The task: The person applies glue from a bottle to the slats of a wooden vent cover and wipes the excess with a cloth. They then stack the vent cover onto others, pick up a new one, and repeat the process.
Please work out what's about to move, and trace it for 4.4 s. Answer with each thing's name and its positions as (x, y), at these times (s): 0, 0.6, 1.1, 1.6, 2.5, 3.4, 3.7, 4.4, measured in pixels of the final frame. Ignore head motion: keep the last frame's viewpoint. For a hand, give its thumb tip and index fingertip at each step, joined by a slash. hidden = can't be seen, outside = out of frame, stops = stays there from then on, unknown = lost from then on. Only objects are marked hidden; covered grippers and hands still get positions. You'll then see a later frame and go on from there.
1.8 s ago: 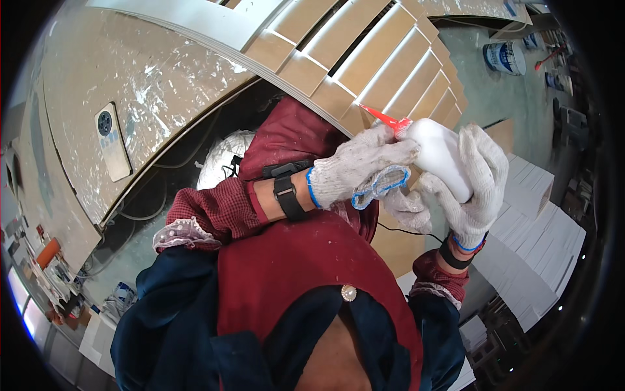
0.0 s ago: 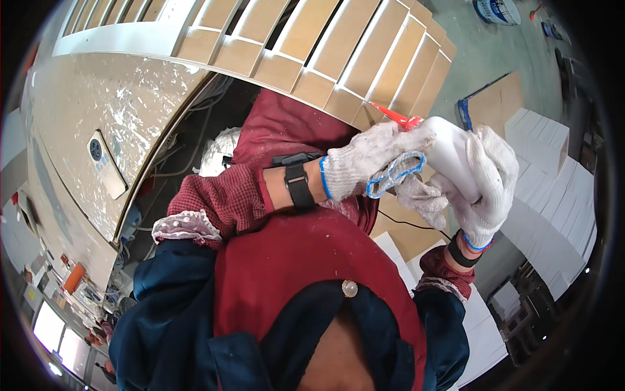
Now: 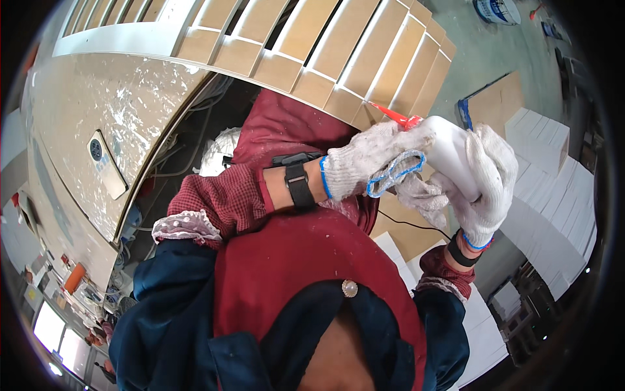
white glue bottle with red nozzle: (445, 149) (440, 145) (450, 161) (442, 152) (442, 154) (443, 159) (443, 158) (448, 177)
white rag with blue trim: (412, 187) (410, 182) (417, 192) (411, 185) (411, 189) (415, 189) (418, 189) (416, 199)
left hand: (396, 171)/(423, 141) (396, 167)/(420, 142) (407, 178)/(432, 158) (402, 168)/(429, 148) (399, 166)/(427, 153) (418, 149)/(425, 152) (429, 151)/(425, 160) (424, 177)/(426, 175)
right hand: (437, 180)/(466, 142) (438, 173)/(461, 137) (444, 189)/(470, 154) (439, 178)/(461, 144) (440, 181)/(462, 152) (442, 181)/(461, 155) (441, 182)/(461, 156) (442, 199)/(463, 174)

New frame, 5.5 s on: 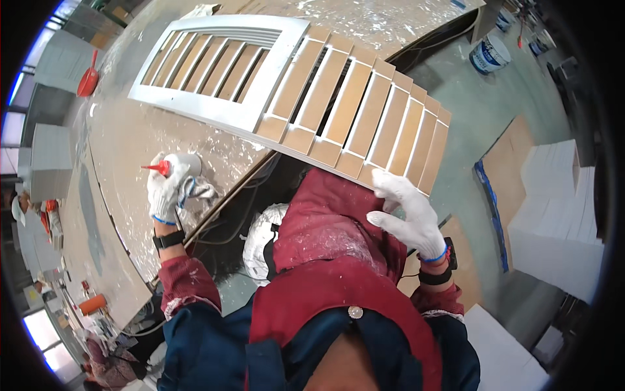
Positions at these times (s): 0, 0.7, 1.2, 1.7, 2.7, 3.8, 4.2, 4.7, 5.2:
white rag with blue trim: (197, 192) (398, 202) (436, 110) (437, 118) (438, 136) hidden hidden hidden hidden
stack of white wooden vent frames: (298, 90) (298, 90) (313, 104) (314, 103) (323, 105) (309, 104) (309, 100) (307, 99) (302, 100)
left hand: (180, 166)/(165, 154) (359, 201)/(376, 202) (319, 160)/(327, 156) (315, 156)/(322, 151) (319, 157)/(325, 153) (315, 159)/(321, 156) (322, 162)/(326, 162) stops
right hand: (372, 221)/(376, 178) (401, 206)/(412, 179) (438, 113)/(441, 108) (423, 218)/(426, 215) (438, 147)/(441, 133) (402, 139)/(400, 126) (433, 98)/(431, 91) (394, 219)/(390, 216) (374, 187)/(377, 178)

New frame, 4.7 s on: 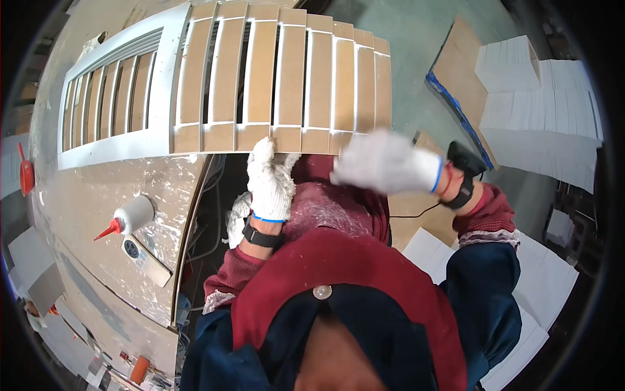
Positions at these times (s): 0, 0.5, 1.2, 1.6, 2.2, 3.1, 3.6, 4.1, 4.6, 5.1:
white rag with blue trim: hidden hidden hidden (302, 61) (282, 34) hidden hidden (254, 173) hidden hidden
stack of white wooden vent frames: (223, 83) (213, 90) (208, 95) (198, 92) (198, 87) (197, 102) (193, 108) (190, 107) (185, 108) (191, 106)
left hand: (262, 142)/(267, 138) (264, 143)/(269, 137) (275, 145)/(277, 139) (265, 151)/(272, 145) (149, 154)/(142, 123) (164, 147)/(149, 121) (161, 146)/(151, 120) (167, 148)/(152, 120) (167, 144)/(152, 116) (169, 142)/(153, 114)
right hand: (362, 173)/(357, 171) (327, 149)/(327, 138) (302, 173)/(300, 165) (295, 40)/(295, 23) (295, 38)/(288, 24) (277, 60)/(271, 49) (275, 199)/(263, 188) (284, 186)/(271, 178) (233, 74)/(220, 66) (190, 11)/(197, 8)

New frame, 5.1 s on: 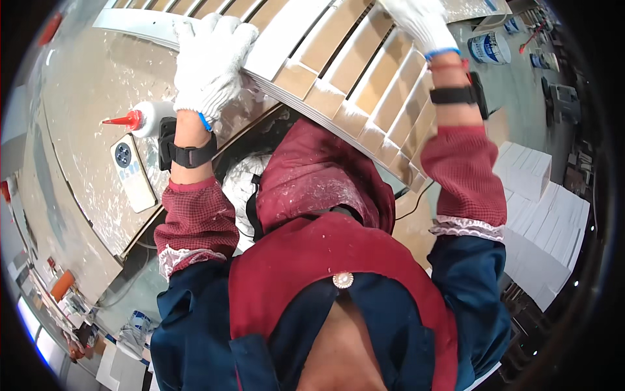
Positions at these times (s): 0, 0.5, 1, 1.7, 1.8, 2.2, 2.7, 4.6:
stack of white wooden vent frames: (308, 51) (295, 32) (278, 23) (264, 15) (267, 21) (257, 14) (289, 32) (308, 38)
left hand: (240, 68)/(252, 31) (231, 55)/(245, 32) (229, 73)/(234, 38) (242, 51)/(242, 15) (244, 45)/(243, 16) (243, 176)/(227, 122) (106, 140)/(65, 123) (312, 88)/(287, 79)
right hand: outside (291, 149)/(278, 130) (271, 61)/(262, 42) (294, 90)/(271, 76) (302, 169)/(272, 161) (249, 195)/(199, 165) (447, 108)/(465, 81) (437, 43)/(403, 41)

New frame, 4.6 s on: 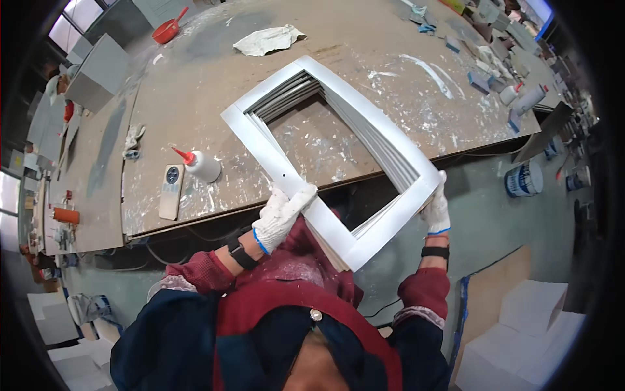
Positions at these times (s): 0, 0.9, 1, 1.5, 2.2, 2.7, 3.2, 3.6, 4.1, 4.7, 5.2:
stack of white wooden vent frames: (332, 156) (338, 148) (339, 148) (341, 150) (349, 155) (327, 165) (313, 152) (305, 152) (308, 151) (305, 159) (305, 160)
left hand: (307, 193)/(299, 181) (278, 198)/(274, 186) (279, 198)/(273, 187) (266, 170)/(268, 167) (250, 152)/(252, 146) (248, 153)/(239, 139) (262, 201)/(251, 184) (246, 208)/(263, 196) (245, 197)/(260, 185) (245, 205)/(245, 190) (253, 223)/(246, 201)
right hand: (444, 177)/(418, 174) (460, 127)/(452, 125) (443, 106)/(434, 104) (447, 129)/(440, 126) (450, 199)/(442, 193) (367, 256)/(378, 244) (443, 202)/(426, 180) (389, 196)/(389, 174) (397, 210)/(395, 191) (381, 207)/(388, 183) (382, 204)/(388, 183)

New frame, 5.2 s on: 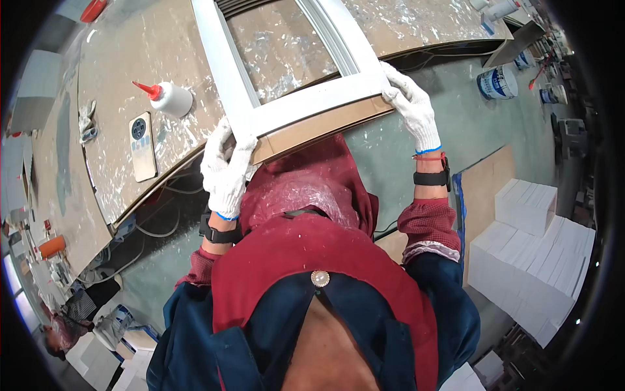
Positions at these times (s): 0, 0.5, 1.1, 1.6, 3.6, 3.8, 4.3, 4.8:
stack of white wooden vent frames: (288, 59) (290, 63) (289, 65) (291, 68) stops
left hand: (247, 139)/(231, 120) (248, 141)/(224, 122) (287, 165)/(227, 118) (280, 161)/(228, 117) (264, 139)/(236, 117) (277, 160)/(240, 117) (264, 143)/(235, 120) (275, 155)/(241, 123)
right hand: (385, 87)/(383, 68) (384, 99)/(383, 68) (380, 92)/(385, 59) (379, 120)/(382, 75) (369, 106)/(376, 64) (371, 125)/(379, 72) (364, 107)/(370, 64) (366, 119)/(376, 72)

